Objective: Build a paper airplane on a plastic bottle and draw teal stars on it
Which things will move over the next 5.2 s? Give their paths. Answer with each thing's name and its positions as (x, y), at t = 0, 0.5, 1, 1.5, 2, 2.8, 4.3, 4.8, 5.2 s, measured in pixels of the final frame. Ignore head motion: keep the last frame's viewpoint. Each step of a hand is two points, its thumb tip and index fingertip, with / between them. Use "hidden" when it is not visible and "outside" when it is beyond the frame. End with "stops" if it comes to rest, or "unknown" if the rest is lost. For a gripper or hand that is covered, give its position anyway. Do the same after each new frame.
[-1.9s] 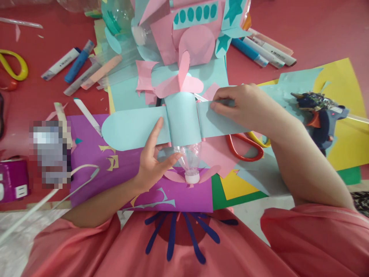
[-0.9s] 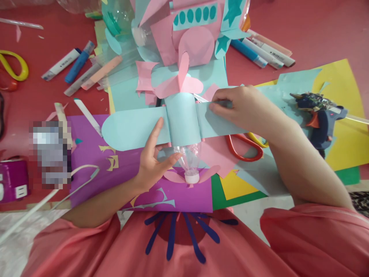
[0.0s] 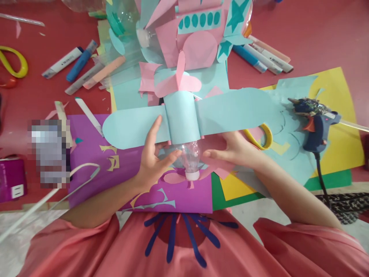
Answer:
left hand: (179, 153)/(160, 118) (181, 153)/(162, 116) (182, 153)/(164, 115) (181, 154)/(165, 117) (185, 160)/(166, 119) (185, 156)/(163, 116) stops
right hand: (199, 153)/(200, 137) (199, 159)/(194, 139) (201, 157)/(192, 134) (199, 162)/(195, 138) (197, 164)/(194, 141) (200, 170)/(205, 118) (191, 157)/(194, 115) (192, 158)/(202, 112) (192, 157)/(200, 113)

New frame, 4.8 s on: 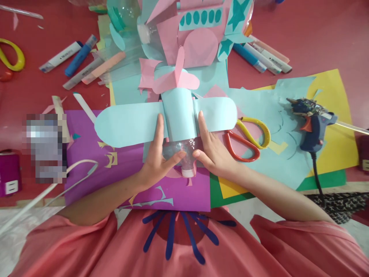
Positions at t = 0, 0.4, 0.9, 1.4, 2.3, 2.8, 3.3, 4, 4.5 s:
plastic bottle airplane with plain light blue wings: (179, 117) (181, 117) (182, 116) (182, 116) (182, 116) (182, 115) (201, 84) (197, 92) (184, 97)
left hand: (185, 154)/(161, 112) (186, 154)/(164, 113) (187, 155)/(165, 112) (187, 155)/(165, 112) (187, 155)/(167, 112) (185, 153)/(166, 112) (160, 138)/(159, 105) (169, 132)/(173, 120) (163, 126)/(166, 111)

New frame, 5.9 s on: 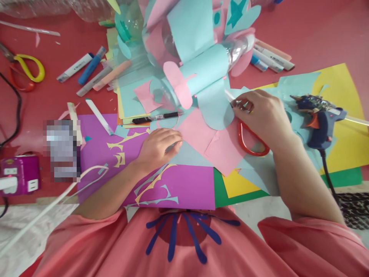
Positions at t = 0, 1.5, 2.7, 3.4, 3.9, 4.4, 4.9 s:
plastic bottle airplane with plain light blue wings: (206, 69) (214, 58) (202, 79) (190, 75) (179, 75) stops
pink paper sheet: (212, 140) (192, 130) (202, 153) (199, 152) (200, 153) (197, 156) (194, 162)
left hand: (181, 142)/(183, 143) (150, 117)/(157, 122) (172, 133)/(175, 135) (171, 133)/(178, 132) (171, 133)/(178, 127) (171, 131)/(174, 127) (169, 131)/(175, 133)
right hand: (235, 110)/(234, 107) (244, 110)/(228, 94) (228, 105)/(223, 95) (210, 92)/(210, 55) (207, 89)/(200, 58) (205, 131)/(194, 123) (192, 149)/(190, 127)

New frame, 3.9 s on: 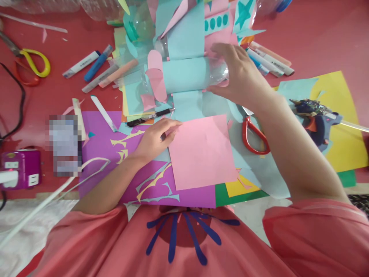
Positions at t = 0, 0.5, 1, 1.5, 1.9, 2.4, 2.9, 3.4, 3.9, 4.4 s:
pink paper sheet: (202, 152) (199, 155) (196, 161) (196, 163) (197, 160) (197, 153) stops
left hand: (175, 131)/(181, 126) (175, 129)/(178, 126) (173, 130)/(178, 132) (178, 151)/(182, 138) (184, 159)/(185, 137) (184, 150)/(187, 135) (188, 155)/(190, 137) (190, 156)/(191, 137) (189, 159)/(190, 137) (192, 163)/(191, 137)
right hand: (211, 90)/(206, 60) (208, 131)/(197, 122) (194, 148)/(193, 127) (197, 156)/(192, 133) (197, 153)/(193, 131) (201, 143)/(193, 133) (200, 144)/(191, 134) (195, 149)/(189, 132) (196, 148)/(191, 134) (196, 148)/(191, 136)

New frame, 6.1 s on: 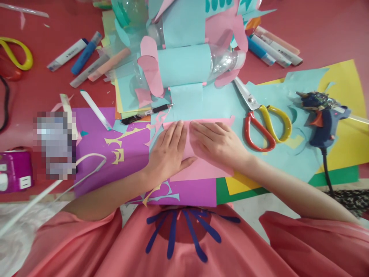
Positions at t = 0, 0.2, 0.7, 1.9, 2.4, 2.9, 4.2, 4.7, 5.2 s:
pink paper sheet: (197, 151) (196, 153) (197, 150) (199, 150) (199, 149) (200, 148) (208, 80) (198, 66) (211, 58)
scissors with one red and one yellow handle: (255, 107) (255, 107) (255, 107) (255, 107) (255, 107) (255, 107) (270, 112) (262, 134) (249, 171)
left hand: (194, 156)/(186, 127) (195, 156)/(186, 127) (194, 155)/(185, 127) (191, 147)/(187, 126) (171, 147)/(172, 132) (175, 129)/(178, 124) (180, 127)/(183, 115) (187, 126)/(183, 110) (189, 123)/(189, 108)
right hand: (199, 139)/(188, 131) (194, 141)/(188, 135) (214, 138)/(201, 127) (208, 131)/(198, 122) (237, 131)/(224, 121) (246, 131)/(238, 121) (268, 126)/(269, 115) unknown

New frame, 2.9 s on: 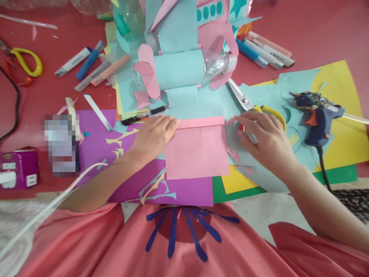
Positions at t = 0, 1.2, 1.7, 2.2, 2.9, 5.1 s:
pink paper sheet: (197, 148) (201, 83) (191, 70) (202, 63) (206, 67) (205, 73)
scissors with one red and one yellow handle: (248, 106) (264, 112) (255, 132) (239, 167) (227, 161) (221, 162)
left hand: (173, 129)/(175, 125) (175, 127)/(179, 116) (182, 126)/(179, 111) (184, 123)/(185, 109) (187, 122)/(185, 116) (190, 130)/(191, 108)
right hand: (241, 131)/(233, 121) (263, 126)/(264, 115) unknown

